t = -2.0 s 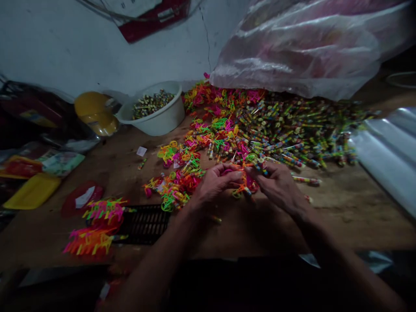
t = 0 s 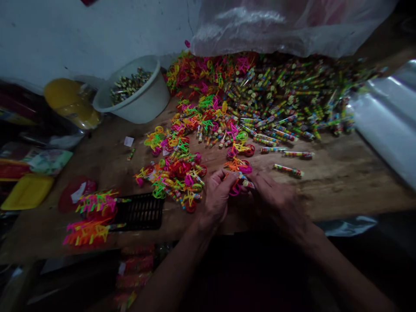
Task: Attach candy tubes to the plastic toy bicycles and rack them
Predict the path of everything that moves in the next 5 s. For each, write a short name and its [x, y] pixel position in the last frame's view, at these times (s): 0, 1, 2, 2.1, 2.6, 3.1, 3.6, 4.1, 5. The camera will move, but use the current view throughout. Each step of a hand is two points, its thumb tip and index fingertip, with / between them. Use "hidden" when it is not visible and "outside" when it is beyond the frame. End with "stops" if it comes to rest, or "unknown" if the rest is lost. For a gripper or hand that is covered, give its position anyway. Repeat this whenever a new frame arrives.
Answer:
handful of candy tubes: hidden hidden [256, 174] [276, 160] [287, 156] [260, 166] [258, 163] [255, 164] [290, 165]
left hand: [242, 172]/[239, 179] [200, 142]/[202, 141] unknown
right hand: [256, 190]/[245, 177] [241, 179]/[243, 179] [259, 180]/[255, 173] [264, 166]/[260, 161] [270, 160]/[265, 148] [252, 174]/[245, 179] [254, 169]/[246, 173] [251, 171]/[244, 163] [271, 169]/[269, 157]

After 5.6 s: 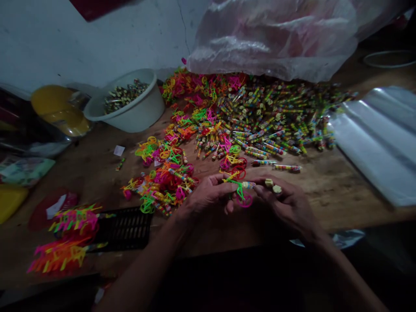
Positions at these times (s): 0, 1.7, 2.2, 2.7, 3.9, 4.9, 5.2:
handful of candy tubes: [273, 186] hidden hidden hidden [225, 155] [237, 166] [251, 165]
orange toy bicycle with yellow wheels: hidden hidden hidden hidden hidden [174, 131] [206, 161]
left hand: [239, 187]/[239, 188] [155, 182]/[154, 181] [164, 141]/[158, 145] [172, 154]/[166, 153] [164, 150]/[168, 151] [177, 126]/[176, 130] [207, 153]/[211, 152]

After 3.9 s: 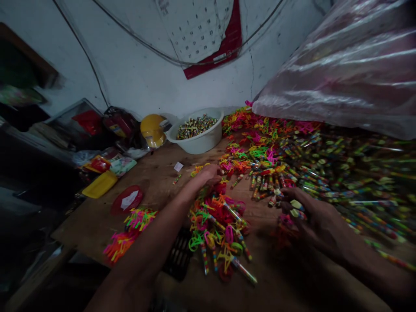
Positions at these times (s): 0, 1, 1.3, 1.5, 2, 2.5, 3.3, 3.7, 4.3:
handful of candy tubes: [296, 209] [323, 235] [351, 245] [309, 235] [334, 242] [349, 263] [363, 302] outside [382, 298]
orange toy bicycle with yellow wheels: hidden [241, 168] [273, 210] [278, 212] [288, 229] [297, 240] [307, 259] [310, 271] [259, 263]
left hand: [219, 178]/[221, 179] [244, 163]/[243, 167] [273, 200]/[279, 200] [279, 200]/[279, 195] [283, 213]/[285, 215] [297, 227]/[304, 237] [312, 246]/[318, 255] [312, 257]/[314, 264] [261, 252]/[253, 252]
right hand: [293, 214]/[281, 193] [302, 231]/[295, 215] [318, 231]/[310, 217] [298, 231]/[292, 217] [308, 233]/[298, 219] [319, 249]/[304, 230] [350, 293]/[325, 245] [360, 296]/[319, 258] [353, 283]/[344, 274]

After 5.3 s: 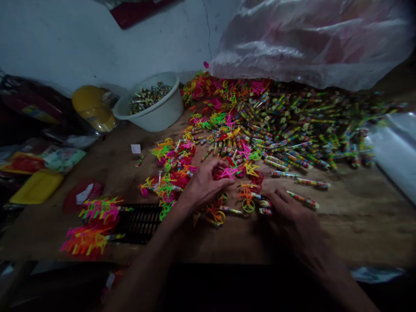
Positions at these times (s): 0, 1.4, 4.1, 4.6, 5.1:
handful of candy tubes: [265, 207] [286, 196] hidden [220, 279] [222, 284]
pink toy bicycle with red wheels: [227, 173] [249, 191] hidden [177, 301] [203, 278]
left hand: [235, 181]/[230, 171] [254, 191]/[255, 193] unknown
right hand: [267, 208]/[258, 199] [272, 194]/[265, 185] unknown

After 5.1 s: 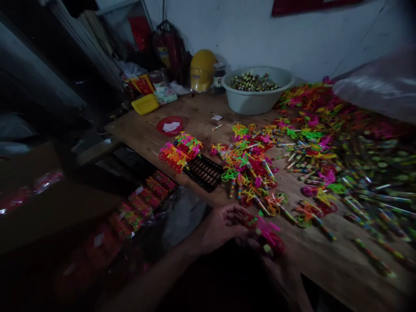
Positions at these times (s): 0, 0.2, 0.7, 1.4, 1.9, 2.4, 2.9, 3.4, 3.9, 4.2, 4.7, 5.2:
handful of candy tubes: [267, 250] [245, 233] [235, 213] [223, 188] [220, 189] [230, 193] [241, 198] [252, 203] [270, 191] [274, 195] stops
pink toy bicycle with red wheels: [268, 233] [250, 218] [235, 173] [229, 181] [226, 181] [221, 182] [219, 179] [223, 184] stops
black plastic rack of toy bicycles: [194, 165] [194, 165] [204, 175] [221, 181] stops
left hand: [251, 235]/[248, 217] [213, 202]/[217, 191] [225, 207]/[227, 192] [218, 165]/[228, 156] [217, 167]/[228, 157] [212, 161]/[225, 152] [227, 186]/[230, 176] [227, 179]/[234, 165] [223, 197]/[231, 168] [221, 196]/[229, 175] [220, 201]/[225, 181] [226, 187]/[229, 157]
right hand: [253, 240]/[248, 236] [245, 231]/[243, 227] [237, 180]/[237, 176] [226, 195]/[224, 193] [223, 195]/[222, 195] [227, 194]/[221, 189] [225, 197]/[220, 192] [251, 209]/[251, 198] [270, 205]/[271, 200] [219, 197]/[218, 189] [217, 197]/[218, 197] [255, 191]/[251, 184]

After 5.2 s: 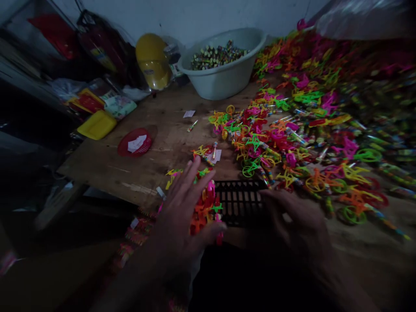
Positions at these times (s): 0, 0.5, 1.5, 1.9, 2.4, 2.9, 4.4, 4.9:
green toy bicycle with pink handlebars: [252, 166] [252, 166] [285, 155] [259, 179] [292, 160] [268, 187] [230, 193] [231, 193]
left hand: [225, 221]/[215, 171] [203, 198]/[212, 169] [211, 182]/[217, 170] [210, 175]/[214, 160] [214, 170]/[215, 174] [216, 178]/[212, 191] [222, 182]/[218, 190] [220, 181]/[216, 188]
right hand: [268, 204]/[259, 196] [222, 199]/[217, 199] [280, 167]/[278, 177] [268, 192]/[262, 187] [283, 175]/[273, 181] [256, 205]/[251, 201] [234, 200]/[231, 205] [233, 200]/[231, 204]

